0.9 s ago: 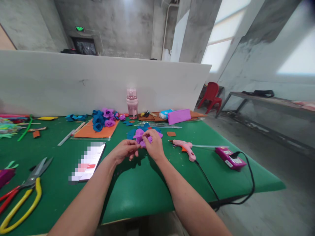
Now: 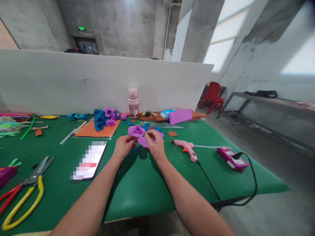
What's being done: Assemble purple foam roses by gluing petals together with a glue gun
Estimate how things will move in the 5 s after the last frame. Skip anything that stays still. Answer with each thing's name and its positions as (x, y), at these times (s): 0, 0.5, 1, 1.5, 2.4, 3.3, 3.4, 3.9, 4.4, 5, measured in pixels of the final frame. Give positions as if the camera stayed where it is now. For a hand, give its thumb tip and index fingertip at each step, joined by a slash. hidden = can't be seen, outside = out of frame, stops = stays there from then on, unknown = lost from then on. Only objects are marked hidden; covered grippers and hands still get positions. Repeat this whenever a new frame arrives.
purple foam rose: (137, 132) (136, 132) (141, 134) (141, 133) (143, 133) (144, 134) (143, 135) (141, 132) stops
left hand: (138, 138)/(138, 140) (137, 138)/(138, 141) (138, 140)/(141, 142) (141, 142)/(141, 140) (142, 139)/(144, 143) (133, 132)/(136, 138) (137, 134)/(136, 138) (140, 136)/(141, 139) (133, 137)/(135, 131) (137, 138)/(141, 137)
right hand: (146, 135)/(145, 135) (137, 140)/(138, 137) (139, 139)/(140, 137) (142, 139)/(141, 137) (146, 137)/(145, 139) (142, 138)/(142, 135) (142, 139)/(141, 135) (143, 138)/(142, 138) (140, 139)/(141, 140) (139, 143)/(140, 145)

